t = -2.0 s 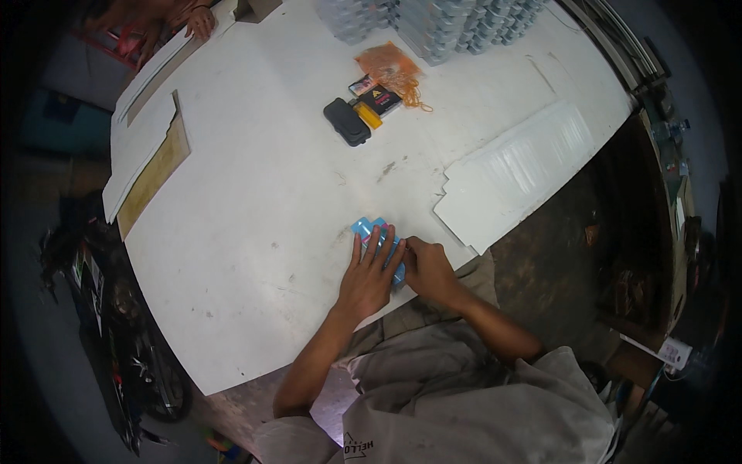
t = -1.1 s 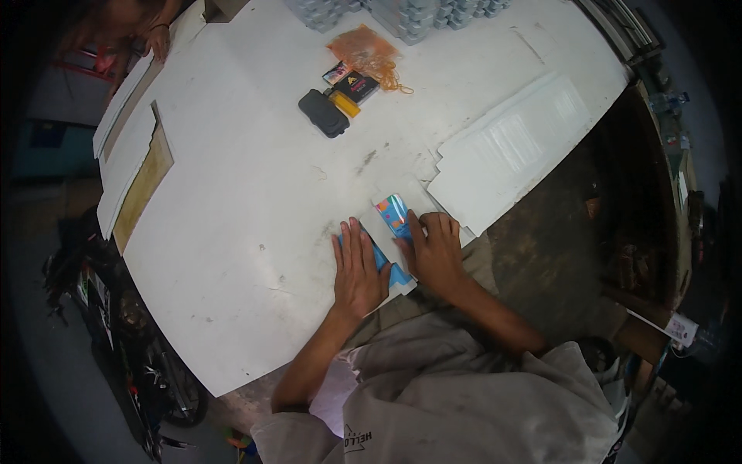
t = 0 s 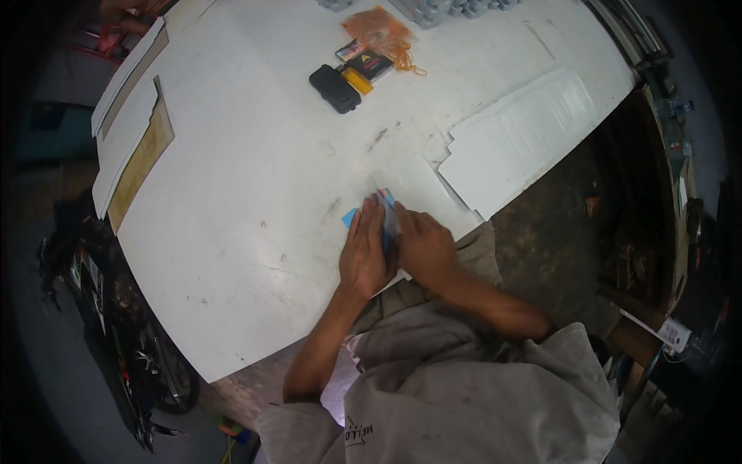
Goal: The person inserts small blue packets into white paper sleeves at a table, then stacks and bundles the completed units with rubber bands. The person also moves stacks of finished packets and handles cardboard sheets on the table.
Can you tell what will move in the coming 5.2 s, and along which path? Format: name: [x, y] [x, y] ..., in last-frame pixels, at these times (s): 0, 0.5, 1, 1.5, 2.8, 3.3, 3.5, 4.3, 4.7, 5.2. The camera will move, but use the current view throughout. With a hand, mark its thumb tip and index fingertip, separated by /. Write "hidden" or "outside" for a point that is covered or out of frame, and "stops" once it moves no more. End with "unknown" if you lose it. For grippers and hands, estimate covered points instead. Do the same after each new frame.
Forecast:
bunch of folded blue cartons: [373, 241] [360, 252] [355, 253] [378, 234] [376, 230] [374, 234] [378, 230] [375, 234] [374, 235] [387, 225]
blue and white carton blank: hidden [407, 211] [404, 216] [396, 227] hidden hidden hidden hidden hidden hidden
blue and white carton blank: hidden hidden hidden hidden hidden [409, 208] [402, 228] hidden hidden hidden
blue and white carton blank: hidden hidden hidden hidden hidden hidden hidden [442, 194] [424, 200] hidden
left hand: [393, 244]/[384, 206] [364, 264]/[373, 223] [385, 266]/[365, 225] [397, 250]/[401, 208] [397, 252]/[409, 211] [402, 244]/[409, 211] [407, 251]/[407, 211] [411, 243]/[405, 210] [403, 239]/[404, 206] [421, 246]/[423, 204]
right hand: [402, 235]/[397, 206] [393, 252]/[400, 223] [406, 236]/[408, 209] [434, 217]/[432, 200] [420, 232]/[416, 211] [421, 228]/[426, 204] [425, 232]/[426, 223] [435, 213]/[433, 190] [433, 210]/[434, 182] [473, 195]/[479, 165]

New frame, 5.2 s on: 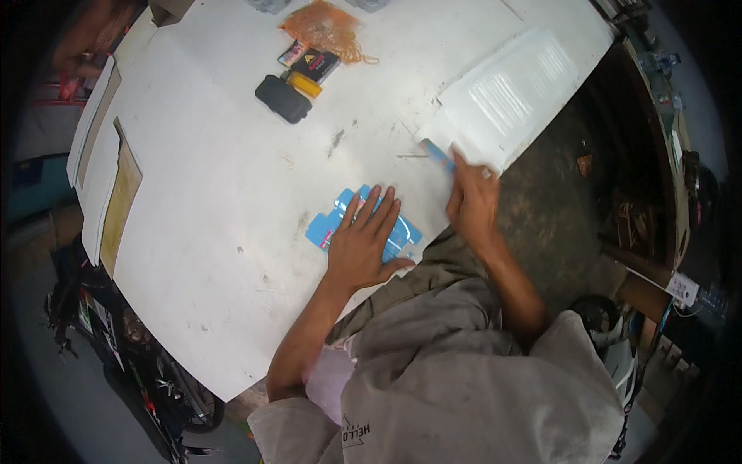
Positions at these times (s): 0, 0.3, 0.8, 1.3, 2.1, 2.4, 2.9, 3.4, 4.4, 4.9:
blue and white carton blank: [448, 166] [395, 219] hidden hidden hidden hidden hidden hidden hidden hidden
blue and white carton blank: hidden [457, 152] [415, 188] hidden hidden hidden hidden hidden hidden hidden
blue and white carton blank: hidden hidden [462, 147] [425, 187] hidden hidden hidden hidden hidden hidden
blue and white carton blank: hidden hidden hidden hidden [410, 187] [401, 216] hidden hidden hidden hidden
blue and white carton blank: hidden hidden hidden hidden hidden hidden hidden hidden [473, 134] [430, 180]
right hand: [450, 183]/[451, 151] [401, 231]/[399, 214] [421, 196]/[424, 169] [430, 195]/[433, 162] [432, 201]/[427, 178] [406, 228]/[404, 213] [429, 199]/[425, 167] [463, 151]/[468, 126] [427, 205]/[424, 180] [435, 189]/[441, 160]

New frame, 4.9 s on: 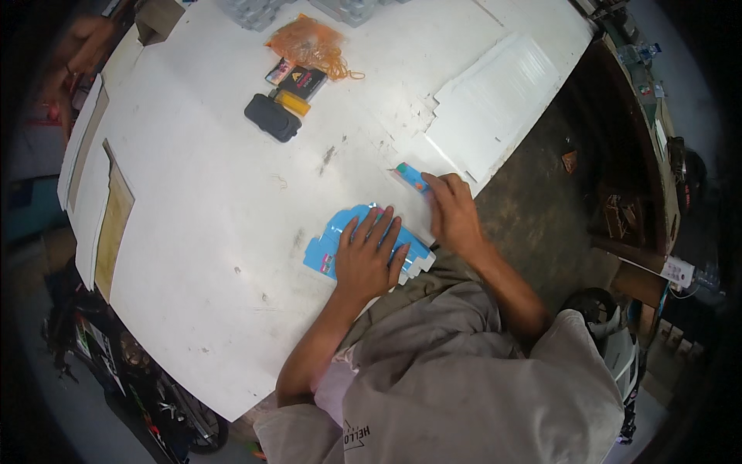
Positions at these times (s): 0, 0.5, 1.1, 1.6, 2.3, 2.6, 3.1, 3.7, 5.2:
blue and white carton blank: hidden hidden [460, 140] [396, 213] hidden hidden hidden hidden hidden
blue and white carton blank: hidden hidden hidden [449, 141] [448, 155] [418, 196] [404, 228] hidden hidden
blue and white carton blank: hidden hidden hidden hidden hidden hidden [467, 131] [432, 180] hidden
left hand: [405, 251]/[395, 217] [409, 250]/[401, 209] [414, 253]/[402, 208] [405, 247]/[403, 213] [416, 251]/[400, 208] [409, 237]/[399, 200] [397, 252]/[401, 203] [409, 239]/[408, 209] [409, 244]/[403, 203]
right hand: [426, 199]/[430, 170] [461, 161]/[466, 136] [447, 169]/[454, 144] [417, 219]/[412, 206] [446, 181]/[445, 159] [428, 200]/[427, 174] [454, 161]/[460, 141] [438, 185]/[440, 161] [456, 160]/[458, 141]

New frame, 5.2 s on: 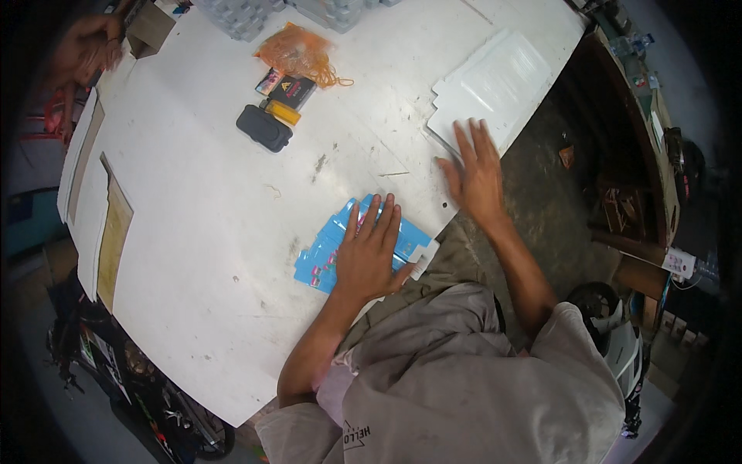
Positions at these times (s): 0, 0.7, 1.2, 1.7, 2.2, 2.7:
blue and white carton blank: hidden [461, 130] [398, 224] hidden hidden hidden
blue and white carton blank: hidden hidden [462, 134] [413, 197] hidden hidden
left hand: [404, 247]/[397, 207] [412, 249]/[403, 204] [403, 245]/[402, 206] [408, 239]/[406, 205] [406, 245]/[397, 204] [421, 248]/[403, 199]
right hand: [449, 163]/[451, 144] [452, 170]/[455, 147] [418, 220]/[417, 203] [425, 202]/[418, 186] [422, 215]/[417, 208] [451, 183]/[455, 161]

